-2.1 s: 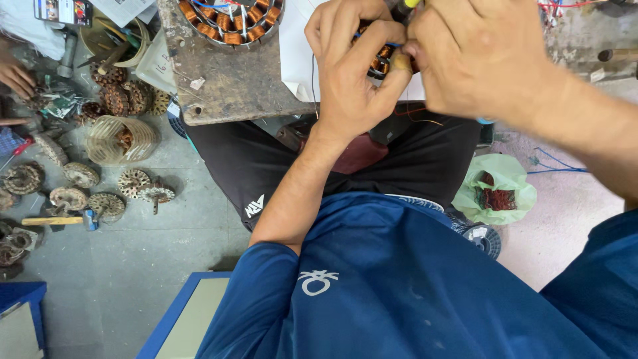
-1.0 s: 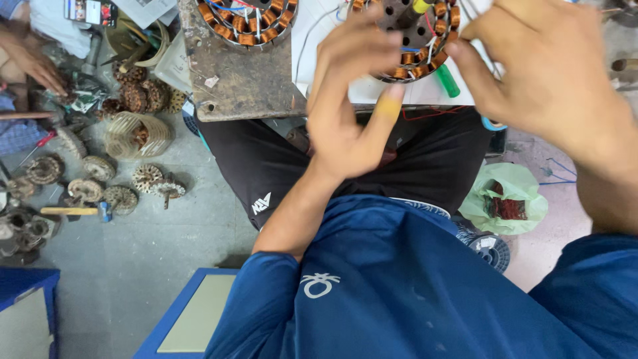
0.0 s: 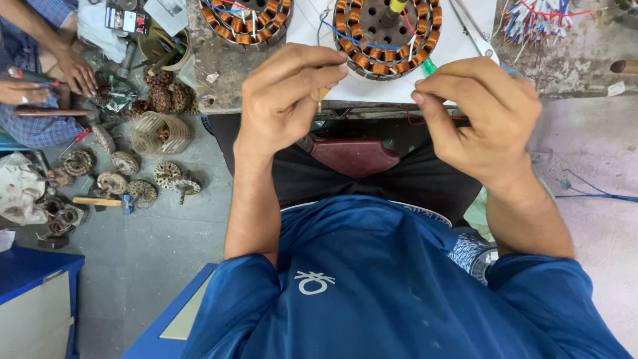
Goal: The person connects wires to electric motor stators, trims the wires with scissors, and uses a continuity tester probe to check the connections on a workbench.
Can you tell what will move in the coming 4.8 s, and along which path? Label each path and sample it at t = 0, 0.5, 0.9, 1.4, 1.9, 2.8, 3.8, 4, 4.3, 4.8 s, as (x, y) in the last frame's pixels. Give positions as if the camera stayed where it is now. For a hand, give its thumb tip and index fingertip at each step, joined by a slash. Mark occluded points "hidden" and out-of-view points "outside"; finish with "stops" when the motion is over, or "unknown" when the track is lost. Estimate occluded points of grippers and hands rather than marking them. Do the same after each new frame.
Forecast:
left hand: (320, 78)/(345, 63) (372, 63)/(391, 41) (385, 73)/(389, 53) (385, 69)/(389, 54) (385, 72)/(389, 58) (384, 72)/(383, 60) (385, 80)/(384, 65) (387, 79)/(383, 64) (383, 79)/(379, 62) (379, 79)/(372, 67)
right hand: (422, 90)/(428, 90) (443, 74)/(450, 84) (434, 29)/(433, 36) (441, 28)/(437, 31) (422, 28)/(421, 28) (424, 56)/(415, 52) (417, 52)/(415, 51) (417, 60)/(418, 59) (421, 88)/(403, 84) (432, 96)/(402, 79)

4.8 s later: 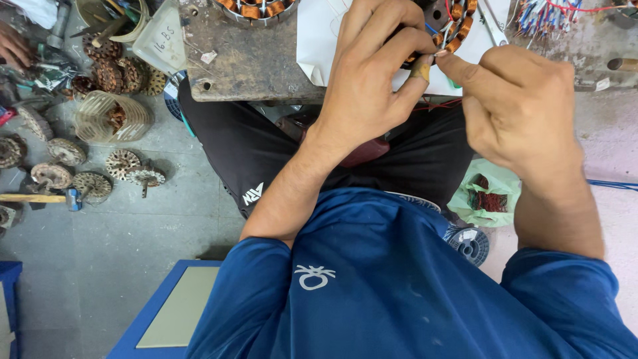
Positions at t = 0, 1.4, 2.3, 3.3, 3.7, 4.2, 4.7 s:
copper-wound stator with dark core and yellow-banded shaft: (423, 14) (424, 10) (423, 15) (419, 18) (411, 20) stops
left hand: (422, 65)/(423, 50) (425, 69)/(426, 52) (423, 79)/(429, 48) (424, 71)/(425, 49) stops
right hand: (473, 87)/(444, 66) (465, 55)/(467, 46) (459, 68)/(460, 63) (476, 69)/(471, 61) (469, 83)/(465, 71) stops

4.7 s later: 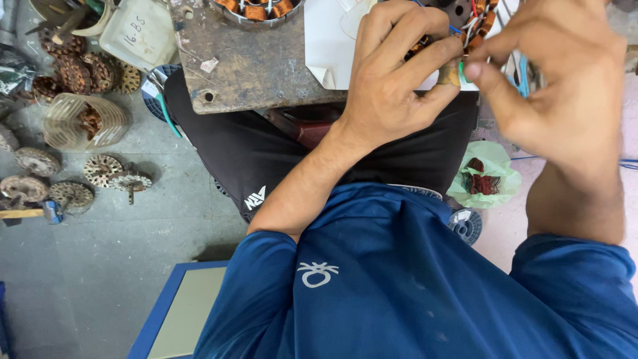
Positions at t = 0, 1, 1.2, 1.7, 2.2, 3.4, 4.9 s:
copper-wound stator with dark core and yellow-banded shaft: (444, 12) (447, 13) (446, 13) (449, 10) (449, 10) (450, 3) outside
left hand: (453, 68)/(455, 46) (460, 68)/(456, 49) (460, 66)/(457, 49) (461, 72)/(459, 51) (459, 72)/(459, 52) (463, 66)/(466, 49) (483, 68)/(490, 49)
right hand: (492, 78)/(493, 69) (499, 76)/(499, 66) (495, 64)/(494, 55) (494, 72)/(494, 64) (487, 84)/(488, 76) (494, 70)/(498, 69) (507, 56)/(521, 54)

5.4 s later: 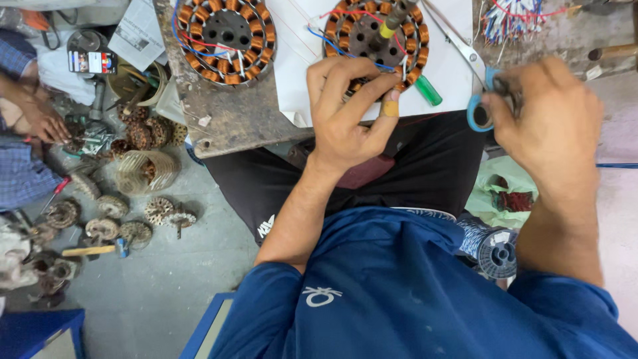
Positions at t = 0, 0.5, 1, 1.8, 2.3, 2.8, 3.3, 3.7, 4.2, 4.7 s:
copper-wound stator with dark core and yellow-banded shaft: (375, 42) (373, 63) (371, 67) (367, 73) (365, 49) (370, 39) (367, 41) (371, 37) (372, 55) (372, 55)
blue-handled scissors: (480, 70) (491, 120) (402, 185) (445, 161) (458, 61) (472, 77) stops
right hand: (485, 94)/(499, 82) (500, 150)/(494, 130) (476, 208)/(429, 219) (480, 186)/(451, 175) (466, 93)/(453, 74) (397, 91)/(384, 79) (405, 86)/(404, 77) (397, 82)/(401, 72) (428, 133)/(435, 132) (422, 151)/(427, 115)

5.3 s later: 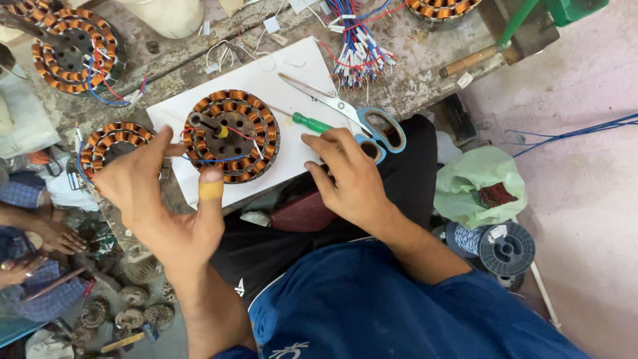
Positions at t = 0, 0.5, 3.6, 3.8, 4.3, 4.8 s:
copper-wound stator with dark core and yellow-banded shaft: (230, 137) (208, 95) (211, 54) stops
green-handled screwdriver: (302, 120) (319, 85) (305, 106) stops
bundle of red and blue wires with white sleeves: (359, 50) (359, 50) hidden hidden hidden (344, 37)
left hand: (217, 164)/(170, 135) (173, 65)/(163, 70) (176, 30)/(158, 40) (173, 29)/(153, 35) (168, 31)/(154, 41) (174, 32)/(153, 47)
right hand: (308, 166)/(307, 141) (327, 102)/(329, 89) (299, 105)/(298, 86) (308, 110)/(293, 86) (318, 107)/(299, 79) (286, 91)/(286, 50)

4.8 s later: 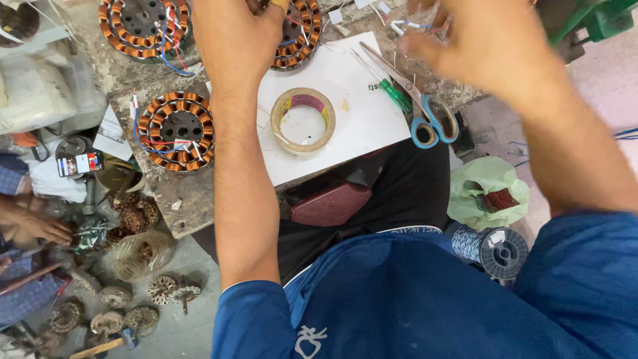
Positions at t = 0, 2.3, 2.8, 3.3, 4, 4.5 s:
copper-wound stator with dark core and yellow-banded shaft: (279, 27) hidden hidden (310, 36) stops
copper-wound stator with brass-coloured core: hidden (481, 2) (341, 114) (329, 109) stops
right hand: (404, 59)/(415, 18) (488, 19)/(493, 9) (337, 115)/(349, 106) (350, 201)/(364, 181) (457, 178)/(462, 176) (411, 131)/(416, 128)

